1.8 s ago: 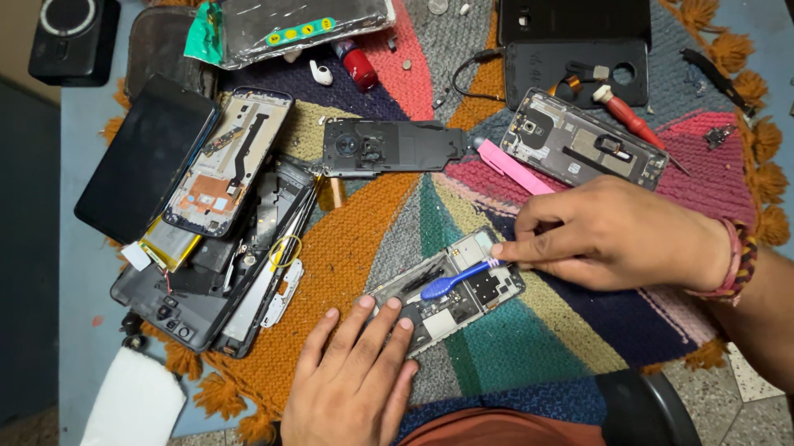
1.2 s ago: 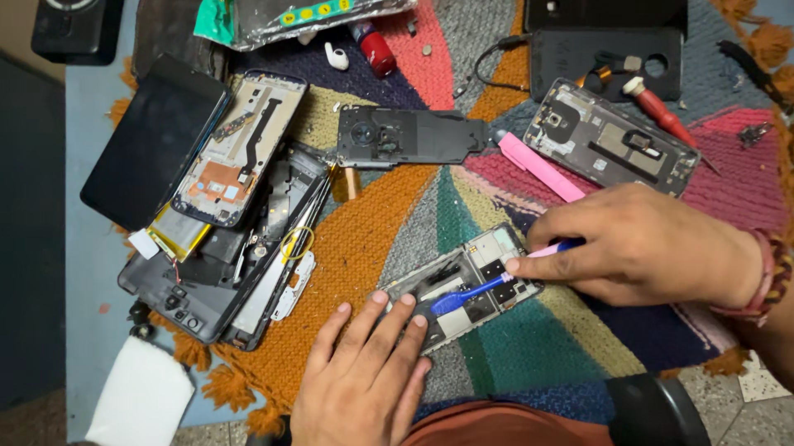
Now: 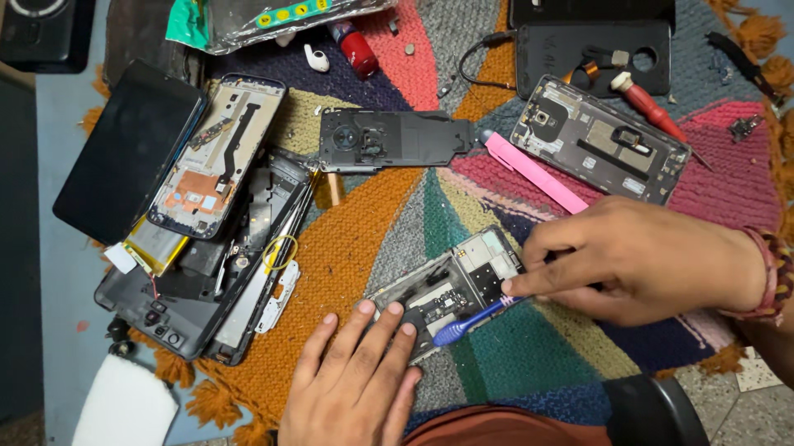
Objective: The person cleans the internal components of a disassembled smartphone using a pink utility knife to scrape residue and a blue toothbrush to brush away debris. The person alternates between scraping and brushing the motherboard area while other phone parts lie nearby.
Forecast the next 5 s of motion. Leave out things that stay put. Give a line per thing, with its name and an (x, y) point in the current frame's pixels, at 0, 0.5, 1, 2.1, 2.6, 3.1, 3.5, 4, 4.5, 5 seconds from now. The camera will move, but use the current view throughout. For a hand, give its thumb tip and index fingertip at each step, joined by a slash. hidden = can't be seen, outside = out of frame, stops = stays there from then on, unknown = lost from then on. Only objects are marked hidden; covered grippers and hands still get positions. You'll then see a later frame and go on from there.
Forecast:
blue and pink toothbrush: (506, 301) (502, 319) (483, 249) (482, 281) (488, 269) (478, 260) (476, 286) (472, 280) (475, 269) (474, 268)
open phone chassis with motherboard: (443, 294) (439, 294) (420, 275) stops
left hand: (411, 376)/(405, 331) (411, 376)/(403, 329) (412, 375)/(407, 328) (412, 375)/(408, 333) (412, 370)/(408, 330) (412, 373)/(408, 329) (417, 377)/(411, 333) (449, 407)/(410, 332) stops
right hand: (550, 303)/(510, 299) (532, 311)/(501, 298) (509, 258)/(486, 234) (528, 294)/(498, 279) (534, 281)/(497, 268) (529, 273)/(491, 260) (524, 297)/(487, 283) (513, 293)/(479, 279) (509, 289)/(477, 272) (517, 287)/(481, 269)

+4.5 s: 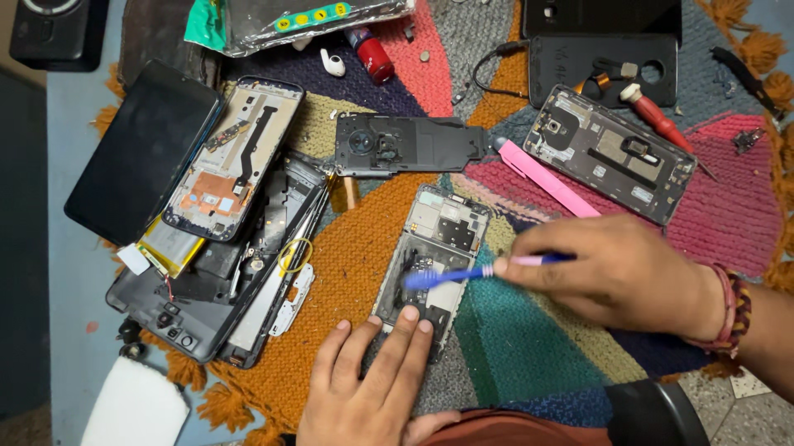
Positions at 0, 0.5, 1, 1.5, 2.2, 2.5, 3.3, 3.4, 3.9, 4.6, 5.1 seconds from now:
blue and pink toothbrush: (488, 271) (487, 271) (488, 264) (489, 269) (490, 275) (492, 277) (493, 278) (493, 278) (493, 285) (495, 257) (493, 265)
right hand: (521, 291)/(491, 274) (529, 290)/(494, 272) (536, 283)/(501, 267) (526, 287)/(493, 271) (531, 294)/(498, 277) (534, 290)/(503, 274) (536, 296)/(502, 280) (526, 295)/(492, 281) (538, 299)/(506, 286) (541, 277)/(509, 261) (535, 285)/(502, 268)

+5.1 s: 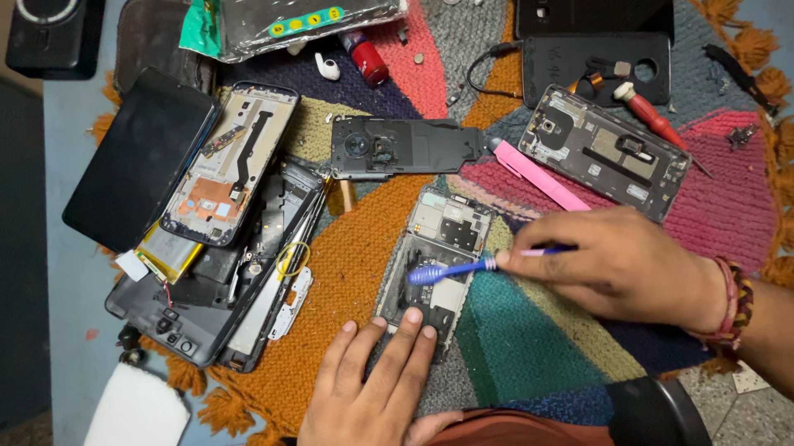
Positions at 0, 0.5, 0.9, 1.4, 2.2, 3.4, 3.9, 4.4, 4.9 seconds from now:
right hand: (532, 282)/(499, 266) (533, 288)/(499, 274) (536, 288)/(502, 274) (536, 281)/(504, 267) (544, 270)/(506, 255) (534, 288)/(502, 272) (537, 282)/(502, 265) (536, 290)/(501, 275) (535, 289)/(503, 273)

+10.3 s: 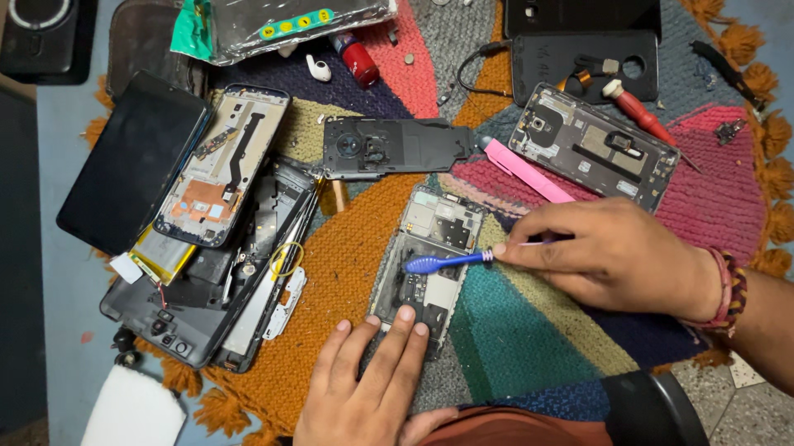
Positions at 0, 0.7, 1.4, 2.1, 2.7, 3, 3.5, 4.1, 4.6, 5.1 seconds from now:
blue and pink toothbrush: (488, 255) (486, 273) (494, 258) (487, 266) (488, 257) (488, 257) (487, 268) (488, 267) (486, 265) (487, 255)
right hand: (533, 271)/(502, 259) (532, 288)/(500, 275) (536, 274)/(501, 261) (529, 284)/(496, 269) (532, 274)/(500, 260) (536, 273)/(499, 258) (533, 285)/(496, 271) (534, 283)/(498, 271) (535, 283)/(501, 269) (533, 272)/(499, 258)

